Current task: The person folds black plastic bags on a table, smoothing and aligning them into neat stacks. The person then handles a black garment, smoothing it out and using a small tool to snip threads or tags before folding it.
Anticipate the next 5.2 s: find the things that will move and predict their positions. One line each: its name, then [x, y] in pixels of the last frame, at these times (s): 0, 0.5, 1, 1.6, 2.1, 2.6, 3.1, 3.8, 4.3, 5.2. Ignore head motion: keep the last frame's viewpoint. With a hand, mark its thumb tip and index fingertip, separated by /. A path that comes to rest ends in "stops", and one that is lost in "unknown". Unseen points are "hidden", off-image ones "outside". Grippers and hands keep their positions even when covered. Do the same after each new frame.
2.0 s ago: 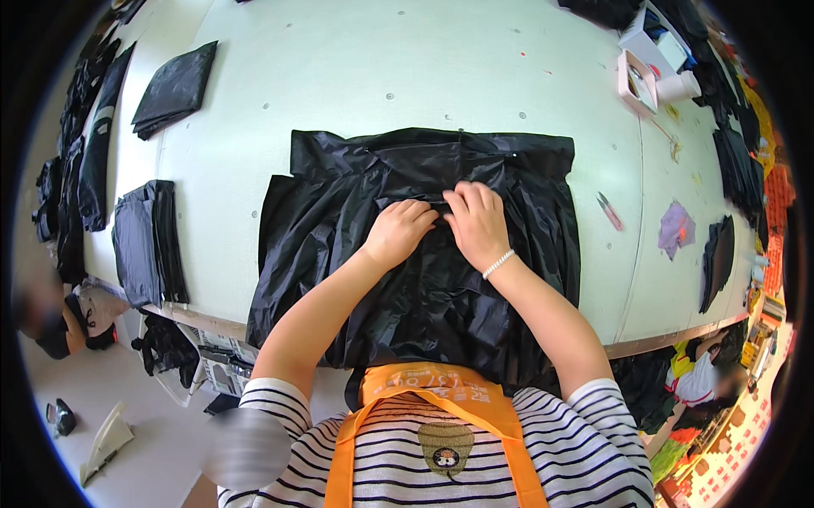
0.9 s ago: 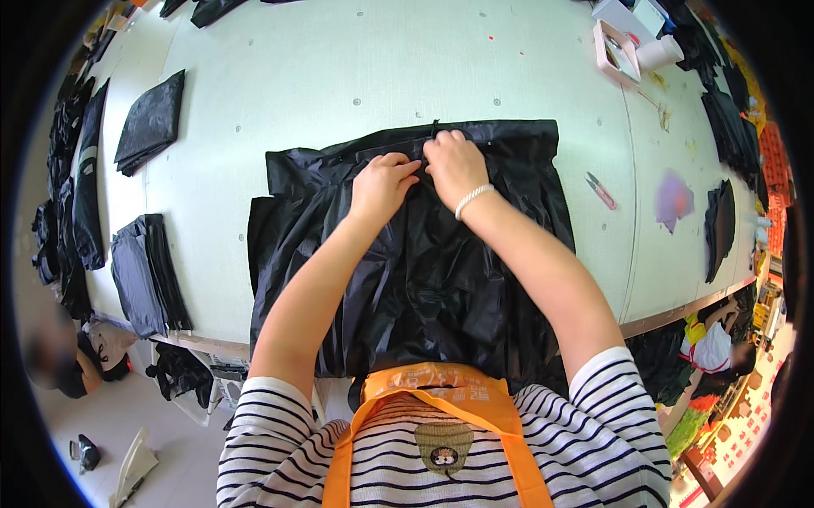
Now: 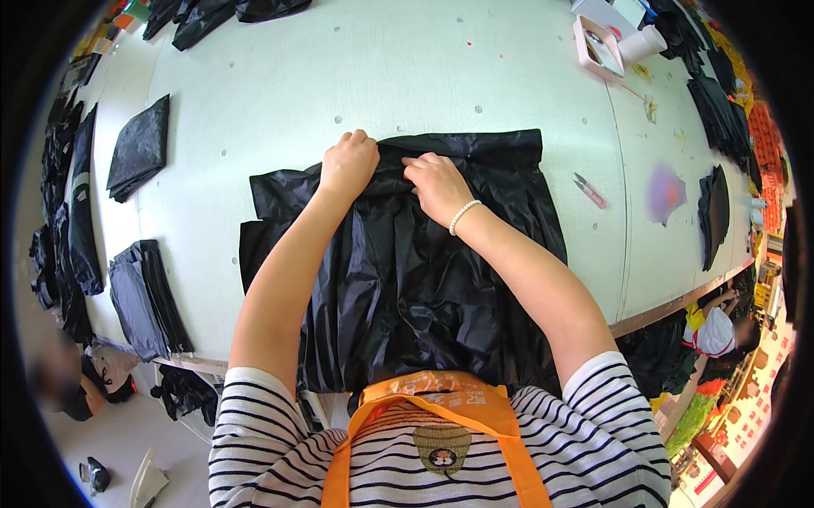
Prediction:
black rain jacket: [410, 260] [400, 261] [418, 255] [429, 257] [406, 256] [413, 251] [424, 248] [428, 248] [434, 247] [433, 256]
left hand: [374, 146]/[370, 145] [333, 164]/[336, 156] [414, 181]/[414, 146] [447, 166]/[446, 135] [369, 162]/[367, 141] [378, 153]/[381, 133] [441, 168]/[455, 141] [463, 140]/[450, 141] [460, 135]/[447, 139] [373, 153]/[364, 163]
right hand: [417, 183]/[409, 176] [405, 149]/[406, 143] [420, 145]/[421, 137] [464, 155]/[467, 131] [441, 155]/[444, 153] [436, 150]/[436, 147] [468, 152]/[466, 138] [474, 147]/[473, 139] [485, 141]/[486, 139] [497, 148]/[497, 147]

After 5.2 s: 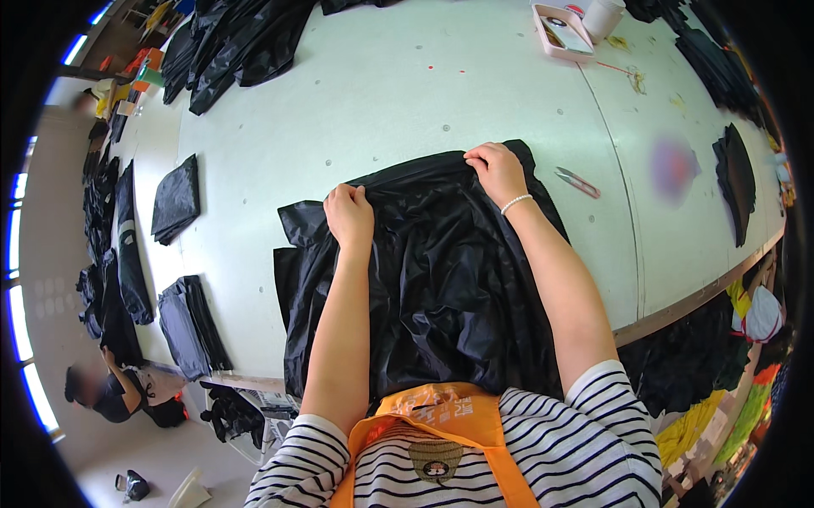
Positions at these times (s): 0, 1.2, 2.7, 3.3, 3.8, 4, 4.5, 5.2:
black rain jacket: [426, 271] [427, 276] [373, 305] [369, 302] [366, 305] [374, 306] [417, 295] [455, 284]
pink thread snips: [579, 183] [572, 177] [236, 281] [230, 280] [226, 285] [230, 284] [545, 187] [534, 193]
left hand: [360, 185]/[354, 196] [290, 247]/[278, 254] [275, 267]/[280, 260] [271, 265]/[277, 258] [269, 266]/[275, 257] [270, 266]/[277, 255] [296, 238]/[277, 220] [473, 202]/[478, 187]
right hand: [471, 159]/[472, 158] [570, 174]/[579, 153] [274, 264]/[275, 248] [272, 262]/[269, 251] [268, 265]/[266, 255] [266, 265]/[269, 257] [532, 181]/[545, 176] [510, 202]/[516, 199]

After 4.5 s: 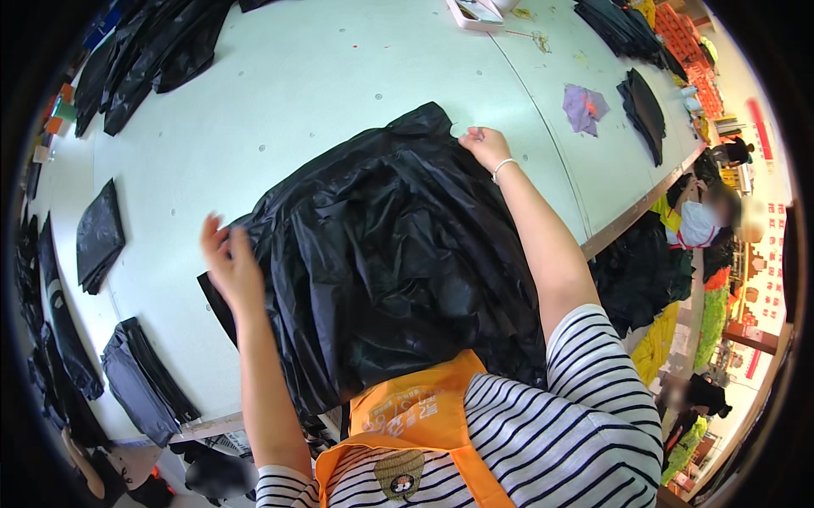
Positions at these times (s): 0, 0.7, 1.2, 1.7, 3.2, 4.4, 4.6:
black rain jacket: [382, 260] [416, 240] [419, 239] [424, 232] [430, 226] stops
pink thread snips: [478, 135] [458, 149] [454, 150] [474, 144] [456, 132] hidden hidden
left hand: [241, 230]/[216, 215] [414, 159]/[417, 143] [434, 166]/[433, 154] [427, 157]/[425, 150] [423, 148]/[421, 144] stops
right hand: [460, 137]/[469, 131] [446, 156]/[450, 152] [444, 153]/[446, 159] [471, 141]/[471, 149] [444, 133]/[441, 142] [443, 131]/[449, 149] [443, 132]/[449, 148]

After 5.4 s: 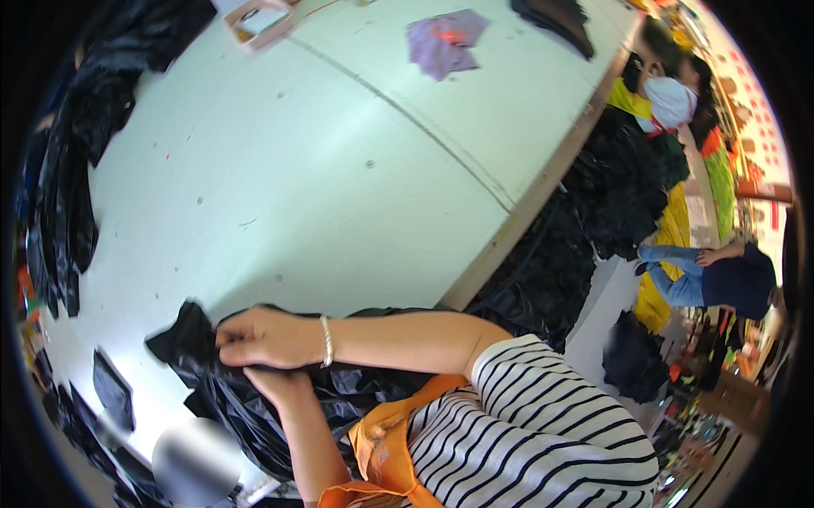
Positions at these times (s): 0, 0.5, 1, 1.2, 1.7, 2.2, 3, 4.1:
black rain jacket: [324, 387] outside outside outside outside outside [237, 392] [249, 419]
pink thread snips: hidden [341, 435] hidden hidden hidden hidden hidden outside
left hand: [233, 347]/[236, 323] outside outside outside outside outside [288, 437]/[256, 436] [301, 472]/[307, 468]
right hand: [224, 357]/[230, 360] [364, 434]/[318, 443] [437, 473]/[426, 469] [461, 439]/[472, 429] [545, 478]/[549, 485] unknown

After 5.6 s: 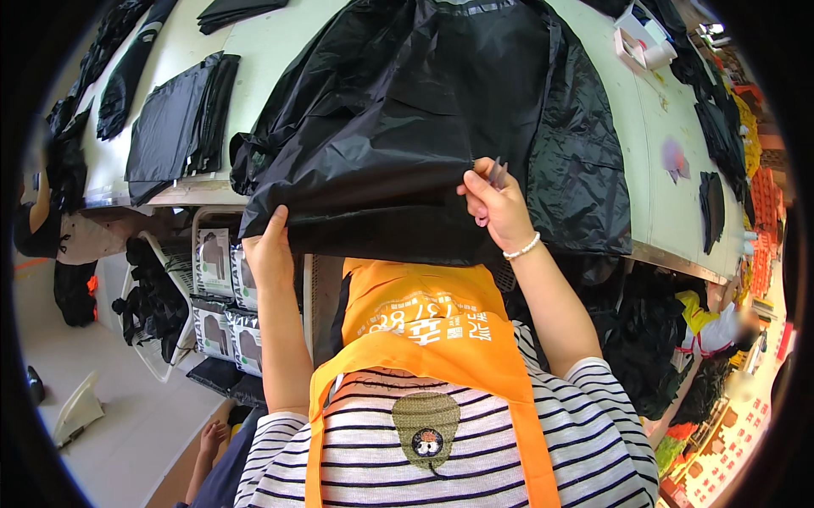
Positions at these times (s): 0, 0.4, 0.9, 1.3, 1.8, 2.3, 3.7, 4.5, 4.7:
black rain jacket: [445, 127] [446, 133] [462, 131] [479, 128] [458, 139] [424, 121] [366, 111] [419, 124] [425, 106]
pink thread snips: [491, 188] [492, 180] [516, 214] [506, 226] [508, 205] [470, 194] [313, 173] [330, 206] [331, 192]
left hand: [283, 208]/[275, 193] [439, 233]/[452, 233] [452, 233]/[460, 230] [468, 232]/[477, 233] [481, 247]/[489, 252] [261, 150]/[259, 128] [292, 205]/[273, 208] [316, 223]/[300, 225] [314, 211]/[298, 210]
right hand: [468, 172]/[471, 179] [470, 166]/[477, 184] [511, 221]/[512, 205] [501, 236]/[508, 220] [483, 221]/[478, 200] [450, 196]/[449, 184] [308, 191]/[300, 175] [332, 216]/[322, 202] [329, 206]/[322, 189]

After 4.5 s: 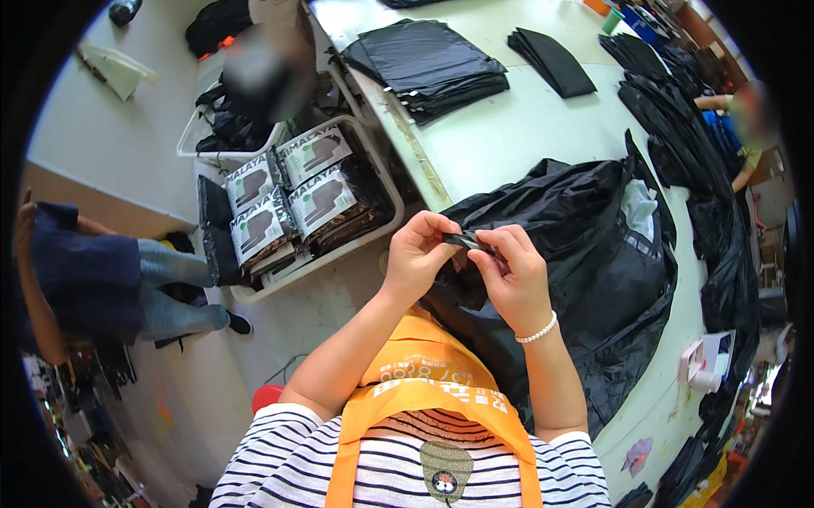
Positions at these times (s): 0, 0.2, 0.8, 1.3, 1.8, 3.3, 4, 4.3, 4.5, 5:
pink thread snips: [483, 248] [495, 243] [513, 237] [528, 243] [518, 260] [538, 250] [512, 247] [513, 248] [513, 250] [544, 258]
left hand: [458, 242]/[451, 231] [465, 235]/[460, 222] [476, 229]/[472, 217] [474, 228]/[479, 225] [480, 224]/[486, 228] [492, 241]/[487, 240] [495, 250]/[491, 249] [501, 252]/[494, 251] [499, 255]/[493, 252] [494, 248]/[500, 243]
right hand: [476, 253]/[484, 240] [484, 247]/[493, 235] [498, 244]/[507, 232] [509, 240]/[504, 247] [503, 251]/[510, 240] [535, 249]/[541, 244] [508, 252]/[519, 247] [511, 251]/[521, 248] [510, 254]/[520, 248] [510, 262]/[512, 249]

